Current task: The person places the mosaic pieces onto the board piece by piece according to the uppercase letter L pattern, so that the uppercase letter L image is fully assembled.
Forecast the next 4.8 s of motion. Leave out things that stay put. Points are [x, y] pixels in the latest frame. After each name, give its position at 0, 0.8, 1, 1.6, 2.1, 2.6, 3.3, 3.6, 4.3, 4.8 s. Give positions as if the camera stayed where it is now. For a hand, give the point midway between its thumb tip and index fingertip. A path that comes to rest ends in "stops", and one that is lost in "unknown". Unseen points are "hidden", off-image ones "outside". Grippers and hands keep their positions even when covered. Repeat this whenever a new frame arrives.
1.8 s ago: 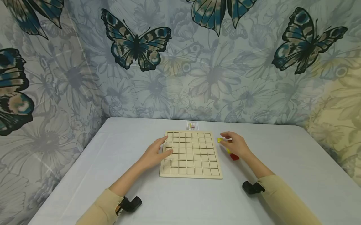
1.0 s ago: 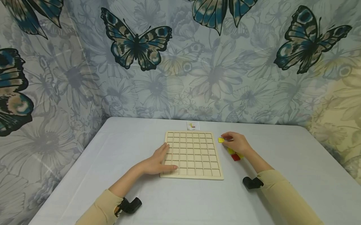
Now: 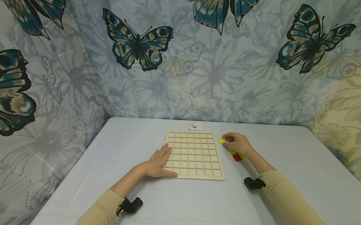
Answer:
yellow square mosaic tile: [222, 141] [222, 141] [222, 141] [211, 140] [197, 141] [188, 141] [185, 140] stops
right hand: [228, 140] [228, 141] [228, 141] [216, 140] [202, 141] [193, 142] [190, 141] [190, 141] [191, 140] [196, 138]

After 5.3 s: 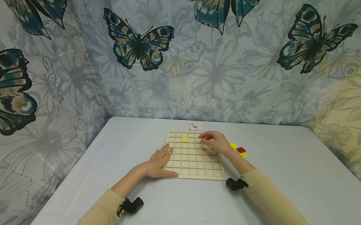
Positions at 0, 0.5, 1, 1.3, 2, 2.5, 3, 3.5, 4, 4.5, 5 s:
yellow square mosaic tile: [234, 146] [232, 145] [231, 145] [231, 145] [226, 145] [225, 144] [223, 143] [213, 143] [204, 143] [193, 144] [187, 145]
right hand: [205, 139] [216, 142] [229, 143] [232, 144] [229, 144] [229, 144] [227, 143] [217, 143] [208, 143] [197, 144] [191, 146]

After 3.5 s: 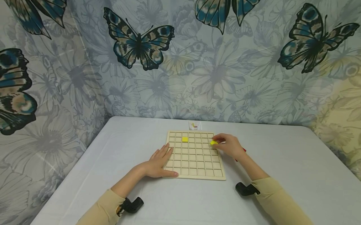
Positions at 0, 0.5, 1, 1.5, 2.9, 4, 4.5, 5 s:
yellow square mosaic tile: [214, 143] [204, 143] [194, 144] [187, 145] stops
right hand: [217, 143] [208, 143] [197, 144] [191, 146] [192, 144] [212, 149] [224, 150] [234, 150]

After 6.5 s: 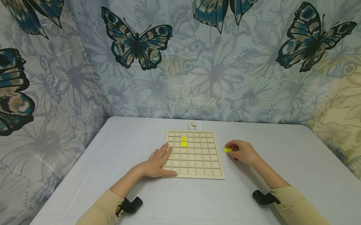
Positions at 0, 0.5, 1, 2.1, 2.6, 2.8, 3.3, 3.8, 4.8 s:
yellow square mosaic tile: [227, 150] [226, 150] [219, 150] [199, 150] [191, 149] [188, 150] [185, 150] stops
right hand: [232, 151] [231, 150] [223, 150] [203, 150] [195, 150] [192, 151] [189, 151] [189, 151] [193, 149]

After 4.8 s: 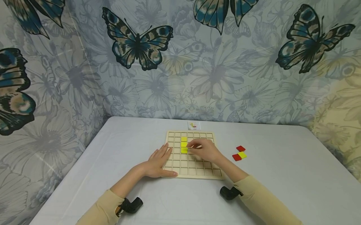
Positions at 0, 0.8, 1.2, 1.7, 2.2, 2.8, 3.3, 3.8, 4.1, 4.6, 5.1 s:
yellow square mosaic tile: [243, 155] [243, 155] [242, 155] [242, 154] [241, 154] [243, 156] [242, 157] [242, 157] [241, 156] [232, 154] [223, 155]
right hand: [193, 149] [214, 148] [225, 148] [239, 151] [245, 155] [247, 157] [247, 158] [247, 158] [246, 157] [237, 154] [227, 155]

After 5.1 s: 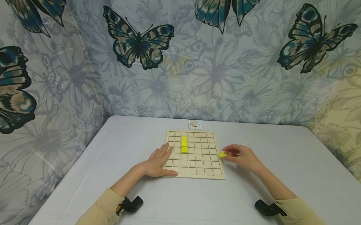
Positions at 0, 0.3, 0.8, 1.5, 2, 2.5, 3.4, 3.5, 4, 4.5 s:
yellow square mosaic tile: [223, 155] [216, 155] [206, 156] [194, 157] [189, 157] [185, 157] stops
right hand: [228, 155] [222, 155] [211, 157] [199, 158] [193, 158] [190, 159] [190, 158] [190, 158] [199, 154] [214, 152]

